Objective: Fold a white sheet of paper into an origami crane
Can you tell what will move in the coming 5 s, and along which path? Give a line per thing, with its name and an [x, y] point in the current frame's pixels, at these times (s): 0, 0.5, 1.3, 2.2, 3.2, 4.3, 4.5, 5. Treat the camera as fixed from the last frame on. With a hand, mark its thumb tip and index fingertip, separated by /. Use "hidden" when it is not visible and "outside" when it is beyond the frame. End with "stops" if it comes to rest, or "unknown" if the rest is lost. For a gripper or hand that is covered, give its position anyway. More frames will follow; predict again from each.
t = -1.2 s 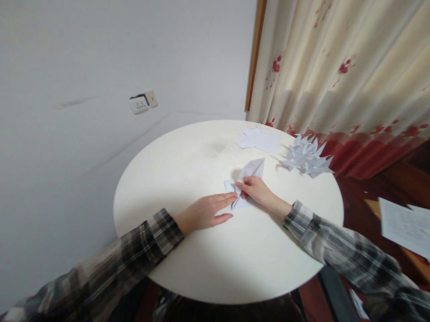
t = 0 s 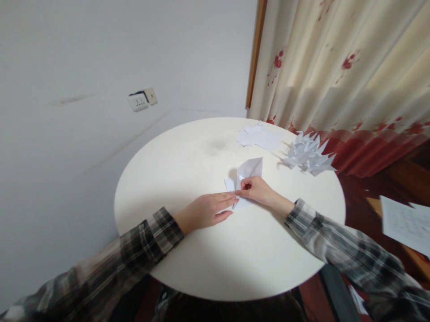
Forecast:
left hand: [230, 213]/[239, 203] [231, 211]/[240, 203] [231, 212]/[238, 208] [230, 211]/[237, 208] [229, 212]/[239, 208] [230, 213]/[236, 210] [229, 214]/[235, 213] [230, 218]/[239, 207]

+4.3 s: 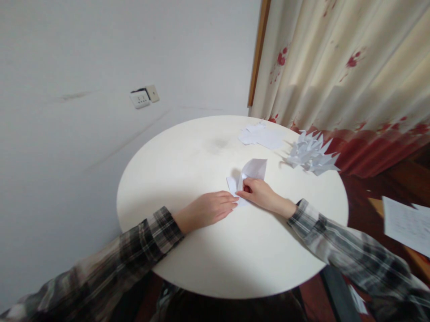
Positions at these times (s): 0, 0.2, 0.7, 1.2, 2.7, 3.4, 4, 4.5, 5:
left hand: [231, 212]/[238, 209] [231, 213]/[236, 212] [231, 217]/[240, 206] [231, 213]/[242, 203] [230, 212]/[239, 206] [233, 213]/[242, 200] stops
right hand: [238, 192]/[245, 194] [238, 193]/[244, 193] [238, 192]/[245, 193] [239, 192]/[245, 192] [244, 183]/[248, 189] [244, 184]/[247, 187] [243, 183]/[246, 186] [240, 183]/[238, 179] [240, 182]/[241, 177]

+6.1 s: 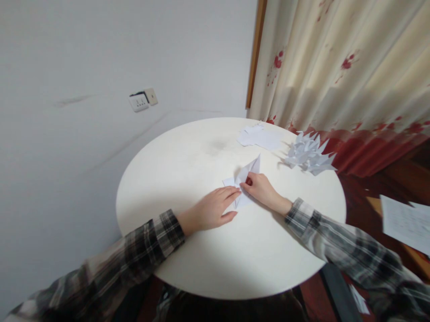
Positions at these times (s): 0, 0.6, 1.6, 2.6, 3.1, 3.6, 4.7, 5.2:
partly folded white origami paper: [242, 184] [242, 185] [241, 186] [242, 188] [242, 192] stops
left hand: [235, 213]/[243, 194] [235, 211]/[242, 194] [236, 213]/[244, 195] [238, 217]/[243, 195] [241, 222]/[243, 199] [240, 218]/[242, 196] [235, 213]/[242, 196] [232, 197]/[237, 195]

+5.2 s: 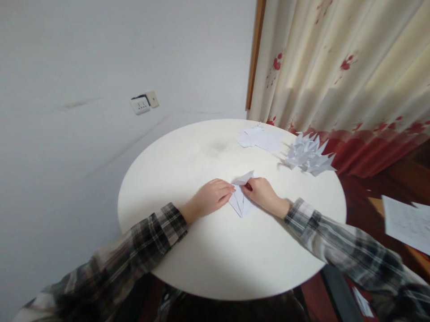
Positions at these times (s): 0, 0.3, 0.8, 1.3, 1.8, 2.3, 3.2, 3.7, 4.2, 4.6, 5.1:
left hand: [232, 195]/[237, 194] [235, 191]/[229, 193] [238, 205]/[231, 193] [241, 212]/[235, 190] [241, 215]/[236, 190] [232, 188]/[230, 183] [235, 188]/[237, 185] [237, 187]/[235, 187] [236, 188]/[233, 189] [237, 187]/[234, 187] [238, 187]/[235, 186]

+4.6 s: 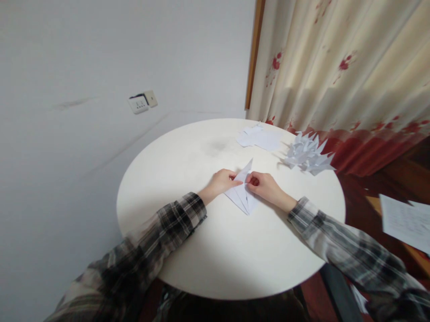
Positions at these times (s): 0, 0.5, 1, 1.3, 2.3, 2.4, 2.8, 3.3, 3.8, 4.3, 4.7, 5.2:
left hand: [241, 183]/[238, 183] [242, 183]/[239, 182] [242, 182]/[239, 181] [244, 182]/[240, 182] [242, 180]/[238, 180] [243, 180]/[239, 180] [247, 176]/[243, 180] [247, 173]/[245, 176] [247, 177]/[246, 175] [253, 178]/[252, 174] [251, 171]/[253, 171] [252, 173]/[253, 171]
right hand: [250, 186]/[247, 185] [250, 186]/[248, 187] [250, 185]/[248, 186] [244, 188]/[250, 187] [243, 194]/[250, 185] [243, 194]/[250, 185] [241, 196]/[247, 188] [240, 200]/[245, 190] [246, 175]/[251, 170] [242, 185]/[246, 170] [241, 189]/[243, 172] [241, 185]/[246, 170]

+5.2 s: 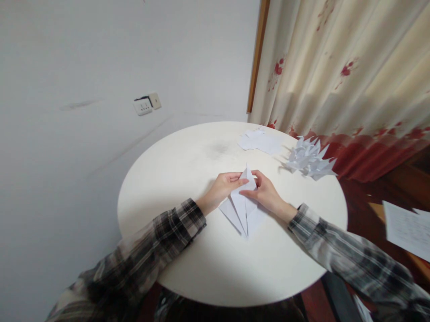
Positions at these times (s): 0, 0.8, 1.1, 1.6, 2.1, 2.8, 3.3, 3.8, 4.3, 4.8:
partly folded white origami paper: [243, 203] [241, 213] [241, 212] [243, 214] [243, 214] [243, 212] [244, 211] [244, 208] [246, 209] [243, 212]
left hand: [251, 181]/[252, 179] [250, 197]/[249, 193] [250, 197]/[249, 192] [251, 198]/[250, 193] [251, 198]/[252, 194] [250, 196]/[250, 193] [251, 195]/[250, 191] [251, 191]/[243, 182] [247, 179]/[247, 182] [247, 181]/[248, 182]
right hand: [240, 192]/[245, 177] [252, 178]/[249, 175] [251, 179]/[249, 177] [254, 176]/[251, 175] [259, 171]/[252, 176] [252, 173]/[248, 179] [255, 170]/[249, 173] [244, 186]/[246, 188] [244, 187]/[244, 188] [241, 190]/[241, 191]

